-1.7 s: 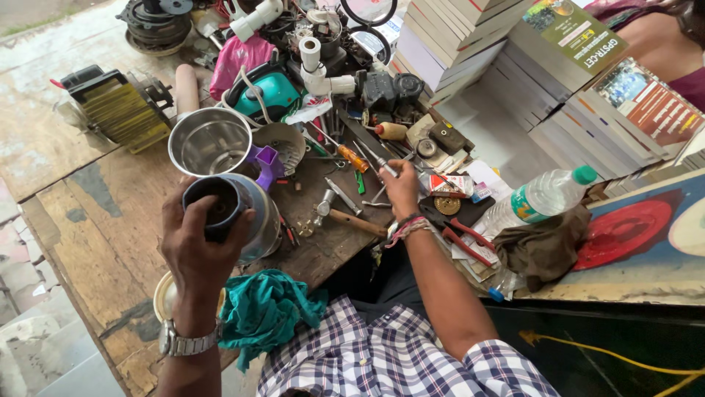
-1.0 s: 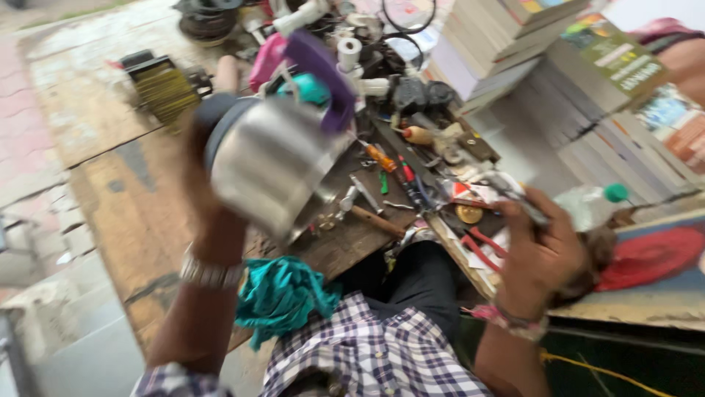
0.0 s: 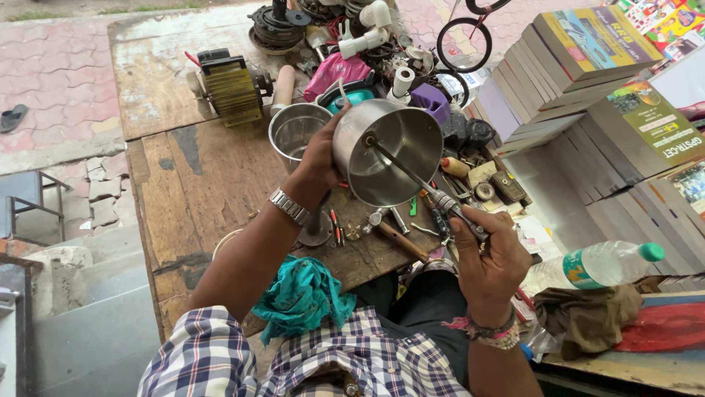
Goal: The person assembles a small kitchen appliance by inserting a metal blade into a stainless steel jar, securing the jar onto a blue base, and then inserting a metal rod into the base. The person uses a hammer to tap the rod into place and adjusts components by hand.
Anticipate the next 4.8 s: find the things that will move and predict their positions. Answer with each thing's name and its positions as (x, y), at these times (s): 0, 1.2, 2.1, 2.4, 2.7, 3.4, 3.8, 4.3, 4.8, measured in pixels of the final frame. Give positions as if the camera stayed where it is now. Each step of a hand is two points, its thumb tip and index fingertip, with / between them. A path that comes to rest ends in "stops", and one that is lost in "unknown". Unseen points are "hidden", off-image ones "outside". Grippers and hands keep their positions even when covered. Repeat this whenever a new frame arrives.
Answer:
steel mixer jar with blue base and purple handle: (388, 151) (381, 132) (401, 139) (431, 168) (437, 190) (464, 174) (447, 168) (445, 166) (453, 169)
metal T-handle socket wrench: (436, 196) (416, 158) (432, 173) (463, 205) (472, 208) (502, 208) (485, 202) (486, 194) (495, 194)
left hand: (345, 106)/(370, 115) (337, 92)/(360, 97) (355, 90)/(361, 99) (392, 115)/(397, 112) (425, 138)/(427, 148) (411, 148)/(439, 114) (415, 128)/(423, 123) (396, 123)/(409, 123) (403, 138)/(413, 125)
right hand: (450, 218)/(464, 206) (446, 294)/(456, 268) (428, 184)/(434, 158) (449, 203)/(454, 188) (475, 222)/(481, 208) (477, 203)/(483, 184) (467, 199)/(472, 183) (468, 193)/(471, 175) (472, 194)/(475, 173)

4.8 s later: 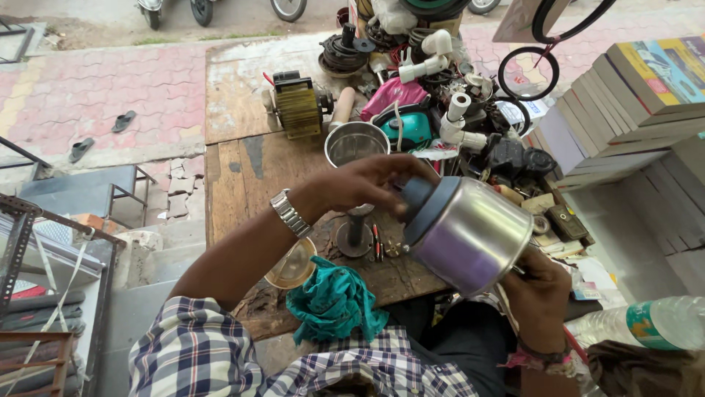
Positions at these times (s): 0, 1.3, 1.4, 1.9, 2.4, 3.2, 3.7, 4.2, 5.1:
steel mixer jar with blue base and purple handle: (467, 234) (462, 244) (468, 245) (462, 252) (463, 255) (441, 216) (421, 212) (417, 201) (393, 181)
metal T-handle socket wrench: (518, 269) (517, 275) (522, 278) (518, 279) hidden hidden hidden hidden (429, 213)
left hand: (406, 196)/(425, 180) (409, 183)/(417, 211) (416, 201)/(418, 222) (420, 208)/(421, 227) (415, 212)/(422, 219) (398, 155)/(420, 169) (384, 157)/(391, 141) (381, 133)/(387, 140) (347, 122)/(363, 136)
right hand: (490, 264)/(497, 241) (491, 270)/(499, 246) (491, 271)/(498, 248) (488, 275)/(493, 251) (488, 274)/(491, 251) (450, 244)/(456, 223) (445, 248)/(434, 234) (437, 261)/(424, 228) (440, 223)/(444, 199)

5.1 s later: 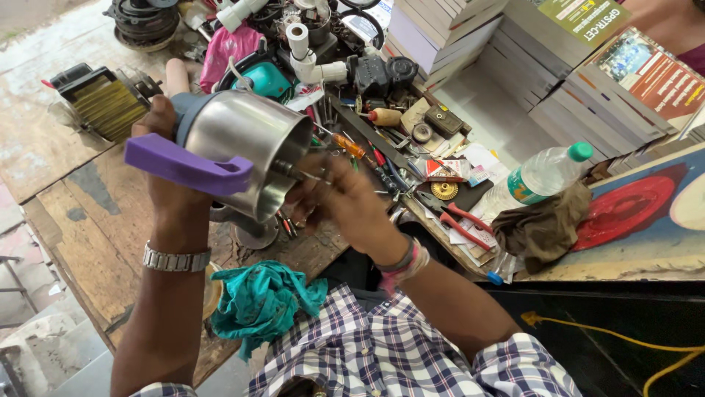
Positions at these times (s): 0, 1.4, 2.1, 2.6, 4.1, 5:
steel mixer jar with blue base and purple handle: (245, 152) (255, 295) (338, 253) (318, 178) (315, 186) (315, 186)
metal T-handle socket wrench: (300, 173) (351, 156) hidden hidden hidden hidden
small metal mixer blade with shaft: hidden (179, 223) (179, 223) (179, 223) (325, 189) (326, 191)
left hand: (136, 103)/(176, 113) (224, 263)/(255, 259) (294, 237)/(321, 238) (276, 244)/(275, 244) (310, 193)/(308, 194) (314, 192)/(312, 191)
right hand: (314, 180)/(311, 149) (358, 183)/(353, 168) (337, 192)/(335, 184) (343, 181)/(343, 177) (366, 239)/(375, 218) (361, 247)/(365, 229)

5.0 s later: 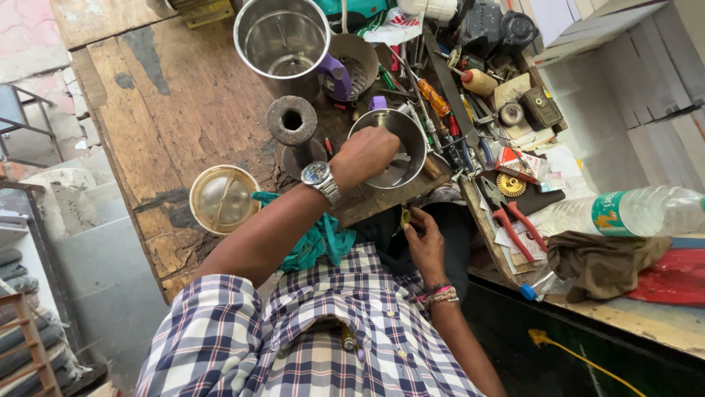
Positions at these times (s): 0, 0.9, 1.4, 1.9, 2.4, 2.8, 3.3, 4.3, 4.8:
steel mixer jar with blue base and purple handle: (388, 149) (388, 149) (406, 203) (364, 188) (360, 199) (359, 211) (362, 203) (368, 210) (383, 202)
small metal mixer blade with shaft: (398, 161) (385, 161) (399, 200) hidden hidden hidden hidden hidden hidden
left hand: (385, 158)/(382, 156) (363, 148)/(345, 118) (373, 174)/(375, 153) (353, 178)/(378, 162) (366, 207)/(381, 186) (376, 223)/(382, 189) (381, 221)/(388, 186) (382, 216)/(395, 185) (391, 224)/(393, 194)
right hand: (407, 225)/(415, 208) (397, 223)/(400, 211) (463, 204)/(420, 182) (376, 205)/(411, 154) (360, 216)/(404, 166) (361, 222)/(401, 174) (388, 203)/(410, 164) (420, 222)/(417, 160) (436, 185)/(414, 167)

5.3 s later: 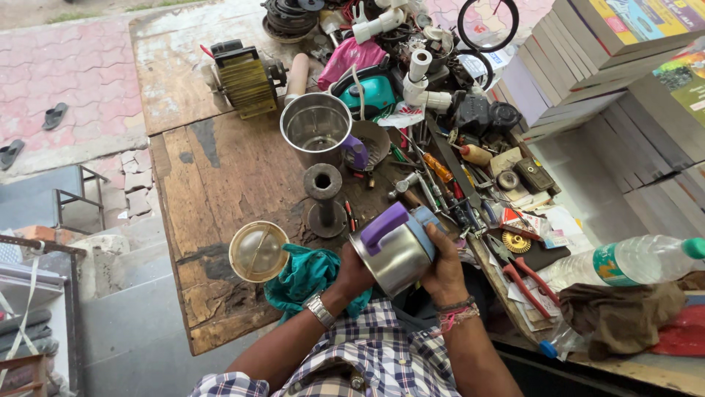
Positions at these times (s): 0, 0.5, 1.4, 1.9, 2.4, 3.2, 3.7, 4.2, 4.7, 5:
steel mixer jar with blue base and purple handle: (395, 250) (422, 223) (379, 250) (369, 247) (378, 238) (391, 209) (398, 221) (408, 231) (403, 226) (394, 220)
metal T-handle socket wrench: hidden hidden hidden hidden (451, 162) (430, 237) (427, 234) (431, 250) (424, 235) (417, 228)
left hand: (394, 257)/(390, 235) (370, 251)/(369, 240) (346, 228)/(383, 228) (335, 227)/(370, 228) (343, 222)/(376, 221) (344, 191)/(383, 192) (357, 190)/(385, 195) (366, 195)/(390, 196) (362, 195)/(386, 195) (353, 193)/(379, 192)
right hand: (434, 227)/(416, 223) (467, 203)/(443, 197) (434, 210)/(437, 209) (446, 209)/(442, 201) (449, 165)/(455, 156) (449, 253)/(460, 249) (456, 257)/(438, 251) (429, 248)/(431, 217) (423, 234)/(426, 240) (432, 255)/(432, 220)

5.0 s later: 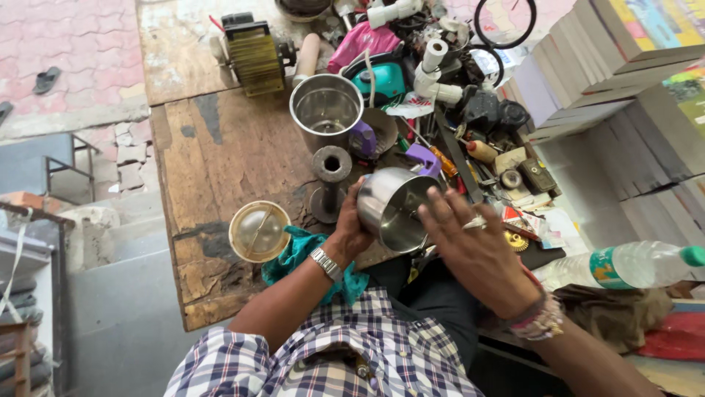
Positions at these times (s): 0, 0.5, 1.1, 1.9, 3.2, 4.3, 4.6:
steel mixer jar with blue base and purple handle: (399, 208) (393, 214) (399, 221) (413, 228) (423, 230) (448, 203) (423, 207)
metal T-handle socket wrench: (424, 216) (415, 236) (419, 233) (437, 241) hidden hidden hidden
small metal mixer blade with shaft: hidden hidden hidden hidden hidden (376, 205) (435, 200)
left hand: (361, 178)/(385, 180) (355, 183)/(378, 185) (367, 187)/(386, 192) (379, 188)/(402, 196) (386, 183)/(382, 193) (377, 221)/(373, 215) (420, 212)/(416, 203)
right hand: (437, 244)/(441, 210) (419, 240)/(416, 227) (425, 239)/(421, 230) (450, 260)/(430, 250) (416, 216)/(400, 207) (488, 207)/(461, 191) (465, 207)/(439, 193)

